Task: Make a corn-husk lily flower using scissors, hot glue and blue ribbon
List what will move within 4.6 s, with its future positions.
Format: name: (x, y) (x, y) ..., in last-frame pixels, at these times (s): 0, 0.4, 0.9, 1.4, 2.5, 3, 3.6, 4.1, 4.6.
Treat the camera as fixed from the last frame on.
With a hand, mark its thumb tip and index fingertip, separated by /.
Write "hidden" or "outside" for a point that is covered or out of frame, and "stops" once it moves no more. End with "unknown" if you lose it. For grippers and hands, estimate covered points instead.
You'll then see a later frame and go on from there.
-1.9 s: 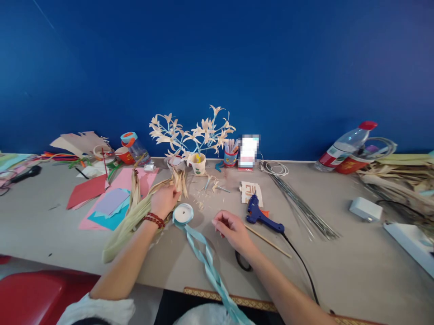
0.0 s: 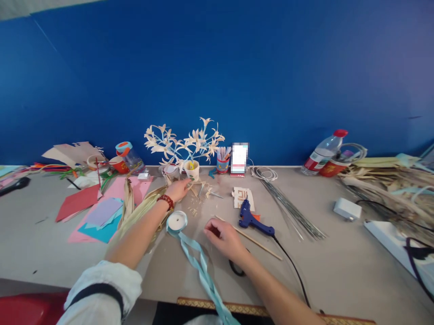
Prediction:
thin corn husk sliver: hidden hidden hidden hidden (189, 217) (209, 242) (206, 232) (213, 217) (212, 216)
corn husk scraps: (195, 187) (195, 187) (200, 183) (200, 185) (192, 188) (164, 198) hidden hidden hidden
left hand: (189, 188)/(192, 182) (188, 188)/(188, 190) (192, 187)/(195, 182) (194, 184)/(194, 186) (191, 195)/(190, 197) (170, 213)/(168, 217) (126, 315)/(128, 319) (214, 214)/(212, 216) (212, 213)/(209, 218)
right hand: (206, 232)/(207, 236) (206, 234)/(206, 237) (206, 233)/(206, 236) (206, 234)/(206, 237) (203, 231)/(202, 231) (203, 235)/(207, 243) (207, 224)/(204, 229) (212, 218)/(211, 224) (213, 218)/(215, 222)

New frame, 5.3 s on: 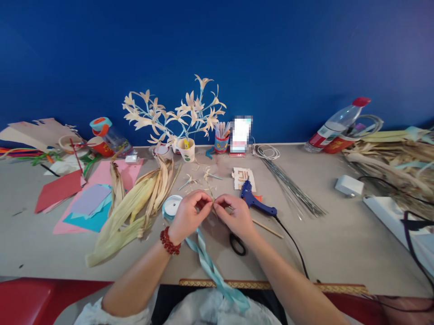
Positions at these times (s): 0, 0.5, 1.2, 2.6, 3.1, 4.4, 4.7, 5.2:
thin corn husk sliver: (213, 202) (213, 203) (214, 204) (214, 201) (244, 199) (205, 176) hidden hidden
left hand: (211, 203)/(212, 204) (209, 206)/(212, 207) (211, 208)/(212, 208) (210, 207)/(212, 211) (201, 195)/(202, 199) (209, 196)/(206, 198) (207, 194)/(206, 197) (182, 180)/(185, 179)
right hand: (216, 205)/(215, 209) (216, 207)/(216, 211) (219, 208)/(219, 213) (217, 208)/(218, 211) (247, 198)/(250, 202) (208, 174)/(210, 178) (217, 181)/(212, 175) (224, 231)/(212, 228)

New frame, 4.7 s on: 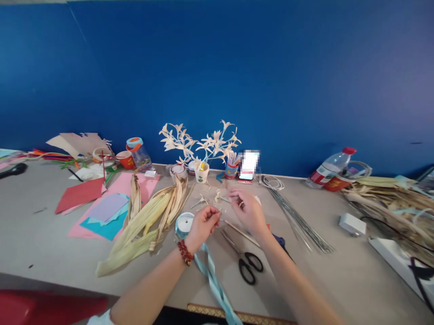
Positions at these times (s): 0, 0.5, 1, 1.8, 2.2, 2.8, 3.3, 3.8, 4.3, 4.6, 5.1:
bunch of pale corn husks: (173, 205) (173, 205) (171, 207) (169, 200) (149, 184) (206, 208) (238, 229) (230, 230) (240, 231) (248, 231) (175, 195)
long pale corn husk: hidden hidden hidden hidden (171, 215) (171, 215) (168, 212) (183, 214) (244, 224) (256, 225) (281, 243)
left hand: (222, 212)/(219, 216) (199, 197)/(201, 197) (183, 187)/(186, 189) (171, 205)/(165, 206) (162, 214)/(154, 202) (213, 250)/(208, 234) (171, 225)/(168, 220) (178, 235)/(176, 233) (223, 266)/(218, 245) (228, 275)/(225, 251) (162, 244)/(162, 231)
right hand: (232, 201)/(227, 196) (236, 253)/(223, 248) (254, 254)/(237, 250) (244, 249)/(235, 245) (240, 255)/(231, 251) (231, 237)/(230, 244) (228, 242)/(227, 247) (220, 245)/(221, 254) (227, 238)/(226, 238) (236, 239)/(230, 229) (244, 238)/(241, 232)

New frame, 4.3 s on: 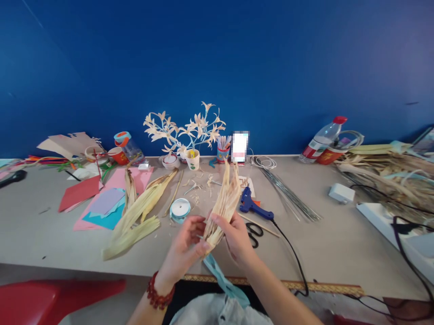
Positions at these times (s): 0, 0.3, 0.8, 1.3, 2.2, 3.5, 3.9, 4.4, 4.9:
black-handled scissors: (252, 232) (252, 232) (252, 232) (252, 232) (252, 232) (252, 232) (249, 229) (252, 236) (239, 234)
bunch of pale corn husks: (224, 208) (230, 208) (163, 183) (163, 198) (170, 200) stops
long pale corn husk: (224, 200) (234, 200) (253, 212) (222, 188) (190, 213) (218, 215) (217, 212) (214, 206) (219, 210)
left hand: (208, 239)/(206, 223) (213, 246)/(213, 228) (154, 227)/(155, 216) (156, 214)/(150, 208) (201, 219)/(205, 214) (214, 218)/(212, 221) (216, 216)/(212, 219) (215, 210)/(211, 215) (223, 215)/(220, 219)
right hand: (212, 215)/(213, 216) (218, 215)/(216, 208) (225, 213)/(224, 208) (224, 212)/(226, 212) (216, 224)/(216, 231) (258, 222)/(257, 224) (257, 234)/(257, 234) (246, 248)/(255, 245) (231, 242)/(240, 242)

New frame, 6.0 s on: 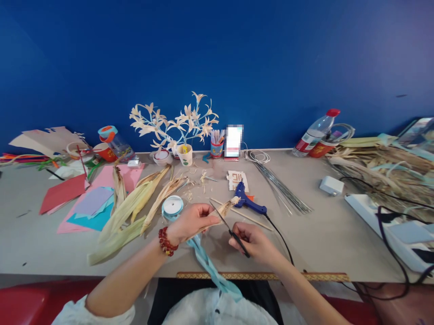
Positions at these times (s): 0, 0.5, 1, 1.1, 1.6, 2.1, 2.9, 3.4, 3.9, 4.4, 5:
black-handled scissors: (233, 234) (237, 235) (244, 236) (244, 235) (242, 235) stops
long pale corn husk: (214, 215) (205, 226) (185, 212) (185, 205) (167, 209) (183, 202) (207, 191) (195, 182) (203, 189) stops
short corn husk stub: hidden (214, 213) (214, 213) (214, 213) (187, 204) hidden hidden hidden hidden hidden hidden
left hand: (221, 219)/(214, 222) (218, 220)/(210, 224) (197, 197)/(201, 200) (203, 203)/(201, 207) (176, 215)/(170, 223) unknown
right hand: (227, 239)/(241, 242) (231, 240)/(246, 245) (253, 242)/(254, 235) (252, 241)/(254, 236) (250, 246)/(250, 234) (213, 248)/(217, 237) (209, 194)/(212, 194) (210, 206)/(204, 197) (212, 197)/(213, 201) (215, 194)/(218, 199) (212, 193)/(213, 197)

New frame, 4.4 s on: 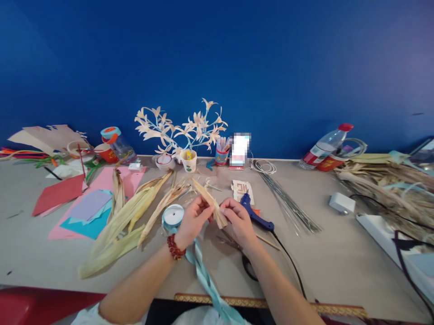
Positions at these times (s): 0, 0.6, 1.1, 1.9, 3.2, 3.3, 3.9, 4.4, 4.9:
long pale corn husk: (212, 204) (210, 201) (211, 202) (210, 203) (177, 200) (175, 200) (169, 199) stops
narrow corn husk strip: hidden hidden hidden hidden (243, 191) (229, 197) (226, 200) (224, 200) (200, 197)
wooden stick: (264, 239) (264, 239) (264, 239) (264, 239) (264, 239) (264, 239) (264, 239) (234, 223) (228, 199)
left hand: (214, 207)/(213, 206) (214, 206)/(214, 202) (211, 206)/(214, 204) (215, 209)/(216, 205) (176, 217)/(169, 220) unknown
right hand: (221, 208)/(223, 213) (218, 207)/(218, 211) (222, 209)/(226, 212) (219, 212)/(219, 207) (239, 195)/(242, 200) (228, 202)/(232, 207) (236, 202)/(235, 210) (252, 233)/(250, 234) (219, 213)/(218, 223)

